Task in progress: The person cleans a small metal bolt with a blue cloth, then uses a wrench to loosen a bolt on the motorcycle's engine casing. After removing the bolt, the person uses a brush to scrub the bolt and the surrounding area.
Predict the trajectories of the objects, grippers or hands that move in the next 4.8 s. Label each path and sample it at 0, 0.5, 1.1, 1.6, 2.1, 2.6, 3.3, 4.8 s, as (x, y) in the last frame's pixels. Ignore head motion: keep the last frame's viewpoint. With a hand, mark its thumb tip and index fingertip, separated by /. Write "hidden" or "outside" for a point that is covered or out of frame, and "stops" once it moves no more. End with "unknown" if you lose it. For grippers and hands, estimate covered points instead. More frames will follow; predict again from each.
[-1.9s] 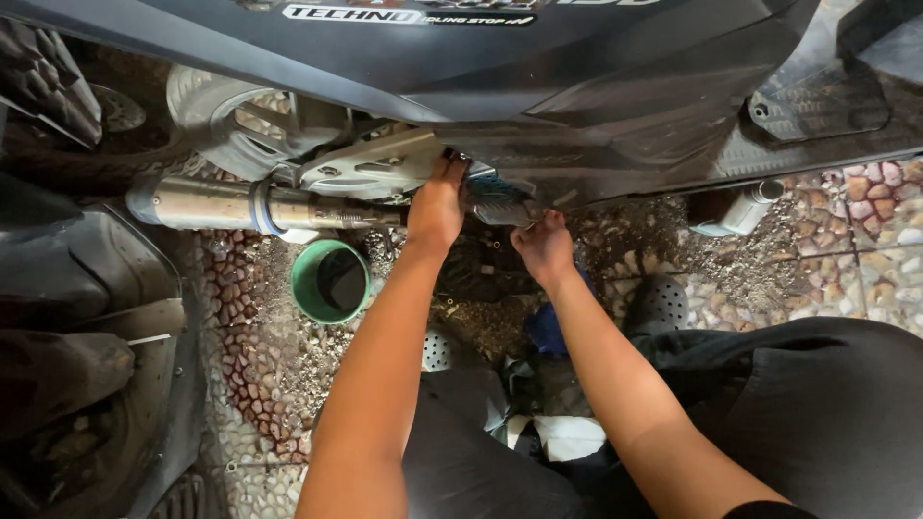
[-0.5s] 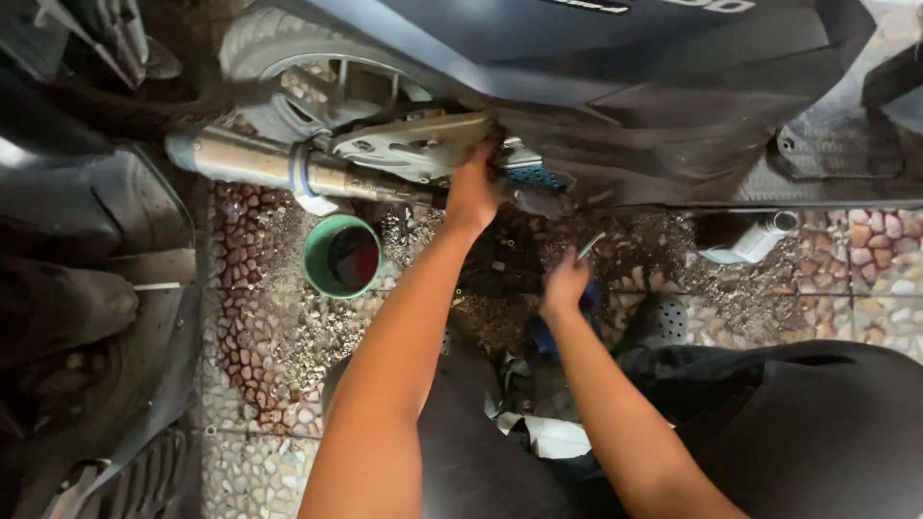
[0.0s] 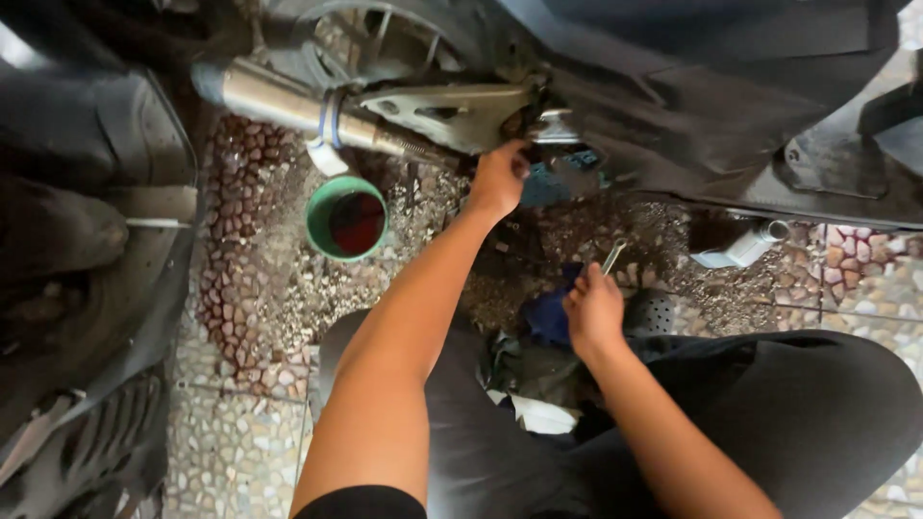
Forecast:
metal ring wrench: (611, 259) (649, 246) (630, 243) (635, 226) (642, 188) (619, 210) (648, 217) (568, 235)
teal perforated plastic basket: (555, 180) (543, 218) (541, 228) (549, 232) (542, 238) stops
small metal bolt: hidden hidden hidden hidden (610, 220) (601, 234) (610, 236) (553, 211)
left hand: (518, 169)/(527, 142) (514, 192)/(515, 180) (510, 214)/(511, 209) (533, 223)/(528, 223) (589, 238)/(597, 210) (597, 261)/(592, 205) (599, 259)/(610, 214) (540, 207)/(543, 188)
right hand: (595, 265)/(589, 277) (636, 265)/(632, 276) (624, 275)/(617, 287) (623, 250)/(621, 263) (627, 224)/(620, 231) (614, 243)/(596, 243) (619, 262)/(610, 246) (577, 256)/(579, 259)

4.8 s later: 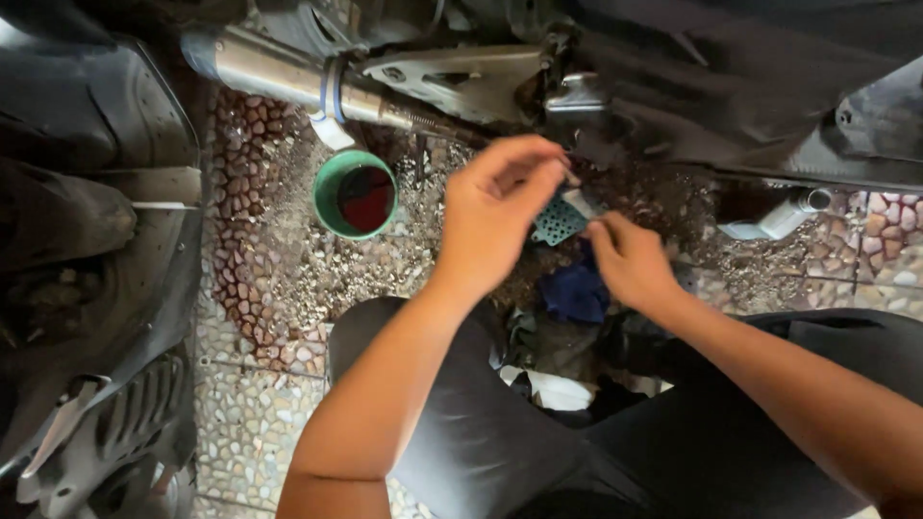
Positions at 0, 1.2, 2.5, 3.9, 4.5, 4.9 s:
small metal bolt: (571, 176) (578, 163) (645, 192) (600, 192) (613, 199) (606, 193)
dark-handled paintbrush: hidden hidden (756, 182) (779, 205) (797, 218) (763, 209)
left hand: (558, 172)/(561, 151) (569, 185)/(580, 146) (612, 211)/(630, 181) (595, 208)/(595, 181) stops
right hand: (592, 227)/(594, 229) (556, 184)/(577, 154) (686, 192)/(741, 155) (751, 206)/(767, 183) (771, 204)/(783, 179) (723, 211)/(747, 184)

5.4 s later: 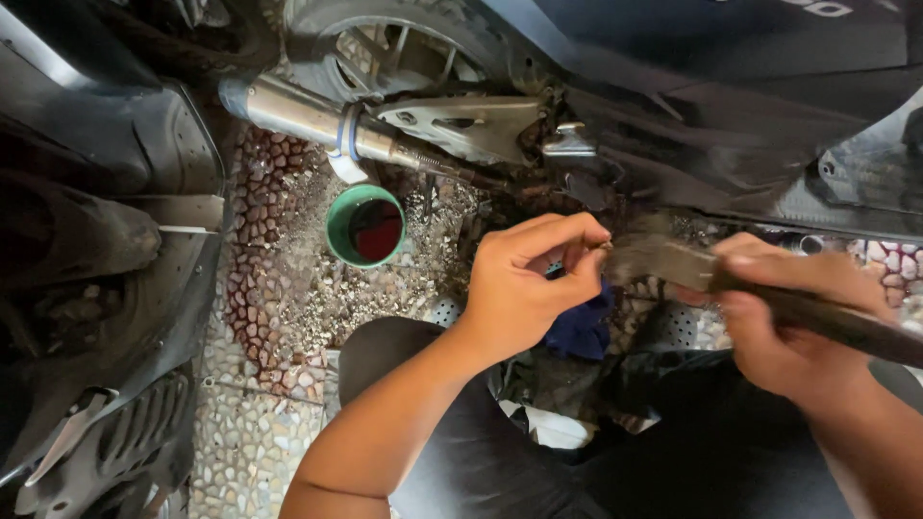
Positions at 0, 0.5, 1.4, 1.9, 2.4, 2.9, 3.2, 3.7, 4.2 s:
small metal bolt: (606, 247) (595, 243) (604, 256) (634, 269) (659, 266) (630, 254) (610, 253) (615, 262) (615, 264)
dark-handled paintbrush: (757, 293) (772, 278) (776, 258) (700, 285) (725, 281) (776, 287) (768, 288) (775, 304) (757, 299)
left hand: (599, 262)/(602, 237) (587, 252)/(593, 226) (585, 257)/(592, 230) (610, 274)/(618, 249) (626, 283)/(634, 255) (601, 266)/(606, 242) (594, 266)/(600, 246) stops
right hand: (730, 278)/(751, 249) (742, 283)/(771, 250) (729, 244)/(747, 224) (655, 288)/(653, 273) (678, 270)/(686, 252) (743, 279)/(759, 236) (739, 286)/(768, 273) (741, 291)/(772, 265) (714, 298)/(739, 264)

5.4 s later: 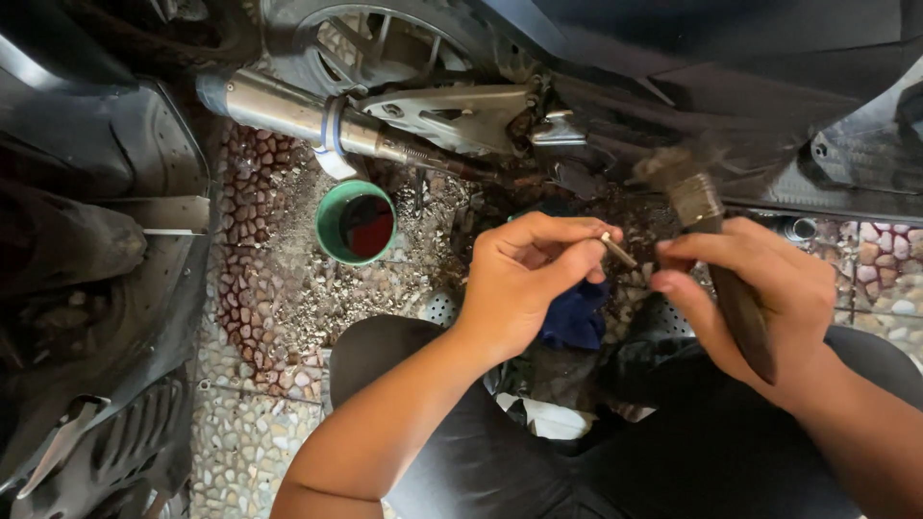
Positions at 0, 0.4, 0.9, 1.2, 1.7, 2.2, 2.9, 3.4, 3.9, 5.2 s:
small metal bolt: (619, 251) (634, 250) (623, 244) (605, 231) (597, 233) (608, 243) (607, 239) (597, 232) (600, 242) (647, 252)
dark-handled paintbrush: (721, 267) (707, 266) (731, 263) (750, 305) (749, 282) (793, 252) (759, 282) (760, 287) (782, 243) (719, 265)
left hand: (589, 250)/(596, 235) (606, 260)/(613, 239) (598, 249)/(613, 226) (583, 237)/(592, 214) (583, 242)/(595, 222) (588, 244)/(601, 229) (586, 247)/(600, 226) (578, 241)/(591, 220) (572, 240)/(586, 221) (616, 272)/(627, 243)
right hand: (663, 267)/(670, 240) (656, 266)/(661, 249) (693, 255)/(701, 216) (718, 287)/(749, 252) (706, 272)/(728, 245) (737, 249)/(751, 233) (721, 271)/(730, 255) (724, 275)/(728, 253) (739, 242)/(741, 211) (667, 261)/(677, 241)

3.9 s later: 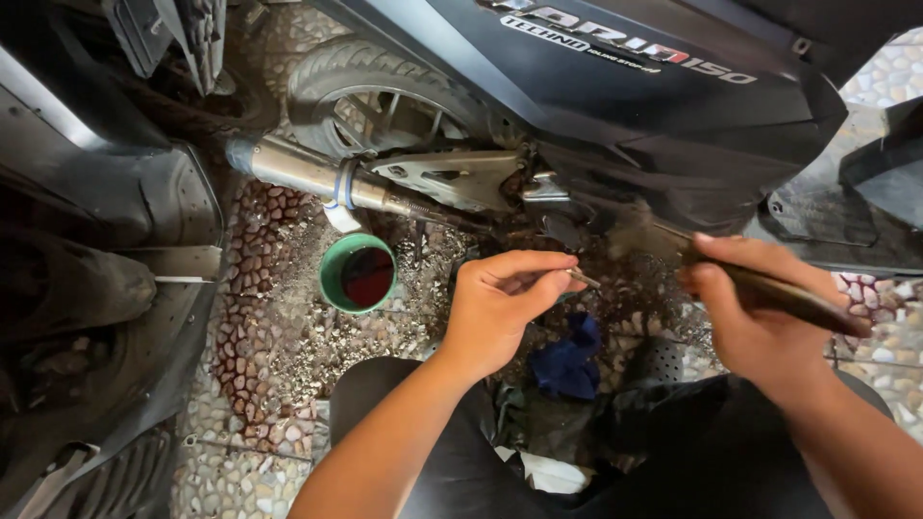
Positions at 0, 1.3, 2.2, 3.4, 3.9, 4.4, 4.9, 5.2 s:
small metal bolt: (584, 278) (624, 285) (588, 277) (586, 274) (614, 291) (584, 275) (593, 278) (583, 265)
dark-handled paintbrush: (736, 277) (685, 296) (740, 322) (716, 268) (679, 283) (753, 296) (742, 308) (747, 269)
left hand: (560, 277)/(571, 260) (599, 303)/(607, 277) (576, 288)/(575, 269) (564, 275)/(568, 256) (598, 302)/(610, 277) (579, 282)/(570, 260) (587, 288)/(581, 268) (581, 282)/(571, 260)
right hand: (702, 277)/(700, 250) (641, 293)/(648, 276) (711, 306)/(704, 285) (689, 267)/(676, 244) (620, 315)/(640, 279) (726, 296)/(731, 262) (707, 298)/(710, 277) (709, 260)/(713, 242)

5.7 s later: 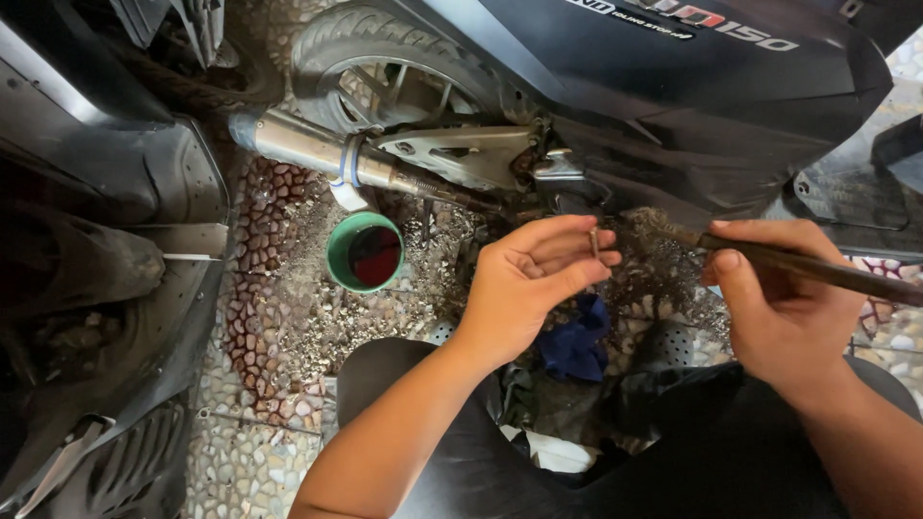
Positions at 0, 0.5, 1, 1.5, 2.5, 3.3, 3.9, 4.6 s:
small metal bolt: (596, 242) (601, 260) (615, 284) (637, 311) (630, 305) (633, 302) (641, 309) (624, 285)
dark-handled paintbrush: (772, 257) (772, 255) (750, 256) (745, 232) (747, 235) (767, 258) (699, 273) (781, 268)
left hand: (588, 264)/(590, 221) (600, 286)/(601, 238) (613, 303)/(608, 260) (632, 339)/(638, 289) (624, 321)/(637, 277) (630, 324)/(638, 288) (637, 335)/(645, 295) (628, 307)/(617, 257)
right hand: (723, 252)/(727, 235) (725, 251)/(732, 235) (732, 266)/(715, 254) (727, 254)/(708, 249) (723, 263)/(696, 255) (729, 279)/(710, 271) (654, 316)/(635, 302) (732, 264)/(715, 259)

